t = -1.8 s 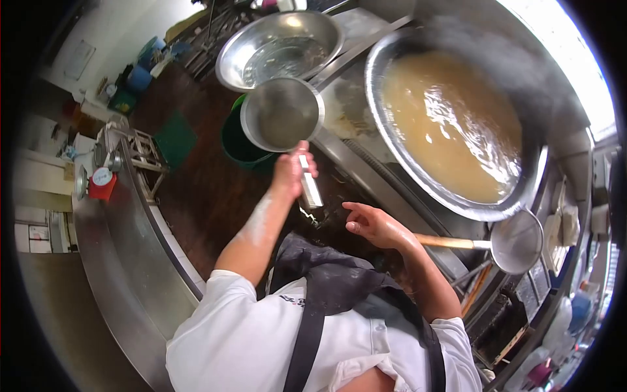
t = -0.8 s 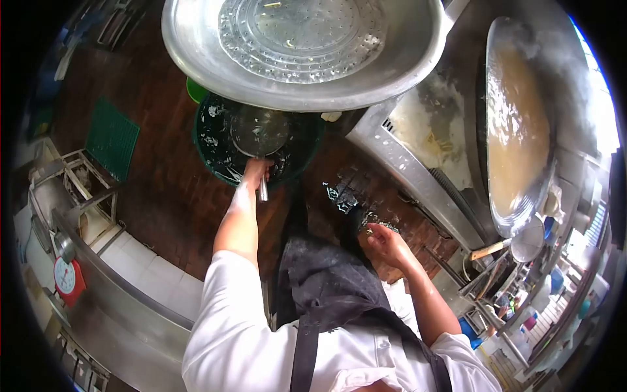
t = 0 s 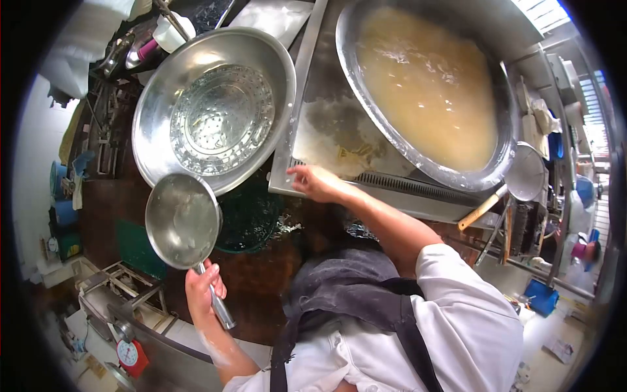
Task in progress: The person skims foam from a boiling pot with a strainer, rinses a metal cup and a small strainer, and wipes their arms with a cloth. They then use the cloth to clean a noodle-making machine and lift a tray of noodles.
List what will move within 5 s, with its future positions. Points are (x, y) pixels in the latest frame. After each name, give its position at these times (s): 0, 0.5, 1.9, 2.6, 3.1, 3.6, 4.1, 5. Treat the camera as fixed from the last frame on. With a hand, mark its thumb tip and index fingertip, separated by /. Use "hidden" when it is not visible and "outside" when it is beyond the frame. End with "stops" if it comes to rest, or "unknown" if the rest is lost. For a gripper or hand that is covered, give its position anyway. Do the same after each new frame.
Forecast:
metal cup with long handle: (182, 220) (259, 97) (268, 115) (304, 107) (311, 104) (313, 104) (314, 105) (320, 109)
left hand: (214, 266)/(209, 266) (270, 148)/(262, 157) (277, 164)/(266, 173) (310, 156)/(296, 165) (316, 153)/(298, 155) (320, 152)/(299, 153) (320, 151)/(299, 154) (319, 159)/(300, 155)
right hand: (293, 186)/(289, 173) (306, 102)/(307, 93) (352, 147)/(352, 144) (329, 134)/(326, 131) (364, 176)/(363, 176) (393, 180)/(394, 174) (386, 164)/(388, 160) (377, 179)/(376, 179)

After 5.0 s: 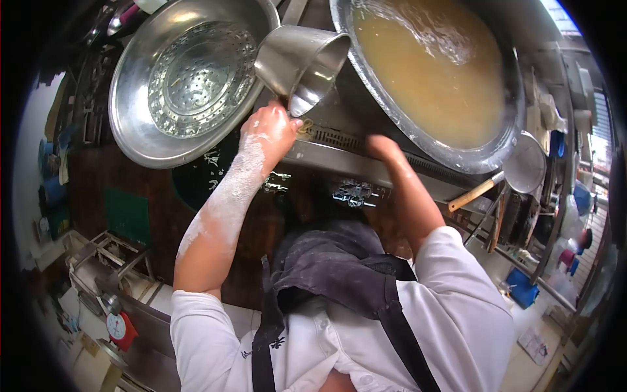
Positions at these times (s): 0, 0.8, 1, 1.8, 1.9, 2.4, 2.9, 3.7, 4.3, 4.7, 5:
metal cup with long handle: (301, 67) (217, 86) (194, 134) (240, 168) (240, 166) (229, 175) (224, 178) (234, 169) (228, 178) stops
small clump of noodle scraps: (307, 127) (307, 127) (299, 129) (262, 138) (229, 162) (230, 178) (224, 180) (235, 172) (228, 181) stops
left hand: (296, 122)/(275, 118) (243, 141)/(229, 142) (229, 185)/(226, 191) (261, 212)/(257, 225) (263, 210)/(257, 218) (252, 215)/(252, 228) (249, 218)/(250, 228) (258, 212)/(258, 223) (256, 217)/(255, 229) stops
right hand: (365, 147)/(364, 146) (283, 116)/(303, 115) (259, 128)/(276, 118) (254, 102)/(260, 118) (223, 136)/(229, 145) (275, 122)/(275, 113) (308, 122)/(320, 121) (307, 112)/(316, 125) (288, 126)/(277, 113) (289, 124)/(284, 122) (302, 114)/(301, 114)

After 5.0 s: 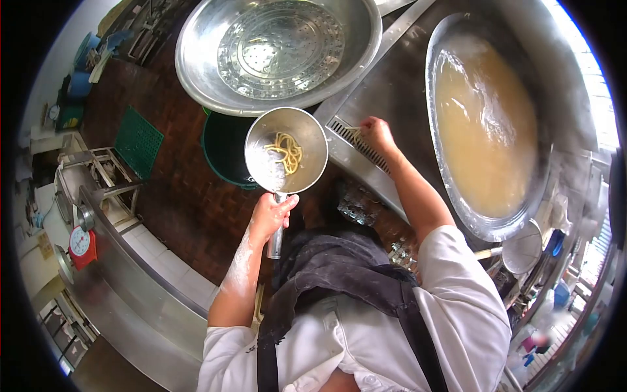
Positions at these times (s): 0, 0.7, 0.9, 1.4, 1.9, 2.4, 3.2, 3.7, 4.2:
metal cup with long handle: (286, 151) (297, 149) (296, 152) (296, 150) (296, 149) (297, 151) (168, 164) (120, 122) (142, 21)
small clump of noodle scraps: (286, 153) (295, 151) (294, 154) (294, 154) (293, 152) (295, 153) (172, 167) hidden hidden
left hand: (297, 198)/(290, 208) (305, 198)/(299, 204) (305, 197)/(298, 209) (305, 196)/(298, 207) (306, 195)/(298, 207) (308, 196)/(300, 209) (183, 187)/(191, 192) (144, 118)/(142, 123) (153, 38)/(150, 39)
right hand: (364, 125)/(363, 124) (353, 137)/(362, 126) (357, 132)/(356, 128) (375, 127)/(374, 126) (368, 133)/(372, 124) (365, 133)/(365, 135) (312, 135)/(315, 109) (315, 153)/(329, 125) (316, 151)/(332, 125)

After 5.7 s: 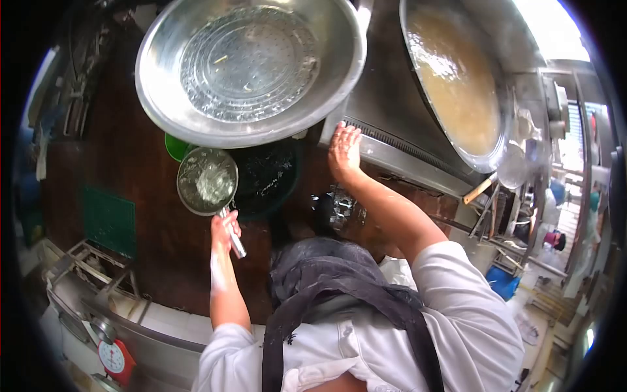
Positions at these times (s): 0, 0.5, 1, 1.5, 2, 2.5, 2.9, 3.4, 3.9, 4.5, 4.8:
metal cup with long handle: (207, 180) (285, 185) (382, 120) (406, 111) (410, 139) (484, 149) (567, 185) (560, 170) hidden hidden hidden
left hand: (235, 211)/(228, 215) (312, 243)/(297, 241) (380, 180)/(373, 191) (396, 169)/(387, 157) (408, 169)/(394, 175) (468, 191)/(459, 179) (477, 206)/(470, 196) (468, 225)/(456, 217) (442, 247)/(429, 239) (307, 348)/(298, 339) (227, 357)/(221, 346)
right hand: (338, 144)/(344, 124) (343, 143)/(347, 123) (358, 115)/(355, 112) (380, 151)/(383, 145) (440, 165)/(436, 158) (459, 212)/(472, 188) (548, 199)/(553, 199) (558, 175)/(554, 174) (544, 181)/(542, 172) (367, 194)/(368, 191) (354, 219)/(358, 216)

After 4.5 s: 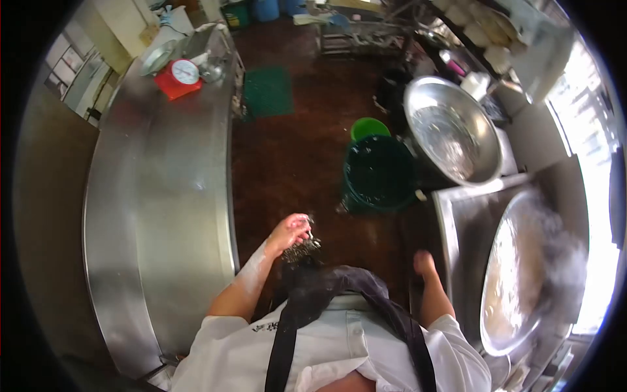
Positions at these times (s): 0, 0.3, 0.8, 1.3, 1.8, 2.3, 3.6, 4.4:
left hand: (306, 224)/(308, 219) (278, 152)/(281, 151) (246, 81)/(247, 83) (244, 24)/(245, 26) (240, 3)/(241, 6) outside outside outside
right hand: (414, 258)/(416, 258) (399, 251)/(400, 255) (328, 76)/(330, 77) (348, 89)/(349, 92) (306, 24)/(306, 24) outside outside outside

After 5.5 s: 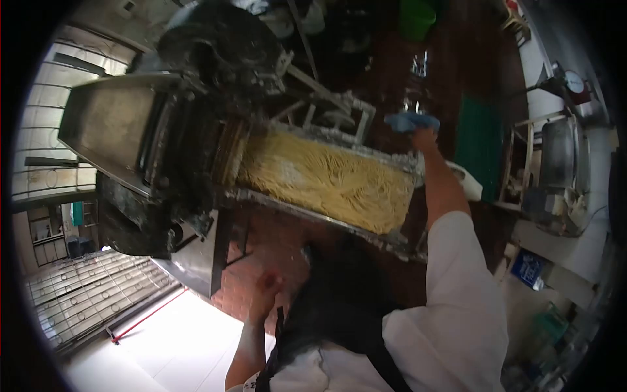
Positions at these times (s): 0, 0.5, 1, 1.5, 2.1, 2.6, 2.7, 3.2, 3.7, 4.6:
light blue cloth: (411, 122) (343, 153) (289, 285) (323, 347) outside outside outside outside outside (298, 349)
left hand: (280, 279)/(280, 272) (277, 249)/(294, 244) (277, 283)/(285, 266) outside/(341, 373) outside outside outside/(362, 378) outside outside/(376, 389) (361, 386)/(376, 370)
right hand: (411, 136)/(416, 127) (362, 234)/(344, 213) (305, 307)/(314, 290) (328, 337)/(332, 318) outside/(340, 391) outside outside outside outside (364, 334)/(368, 343)

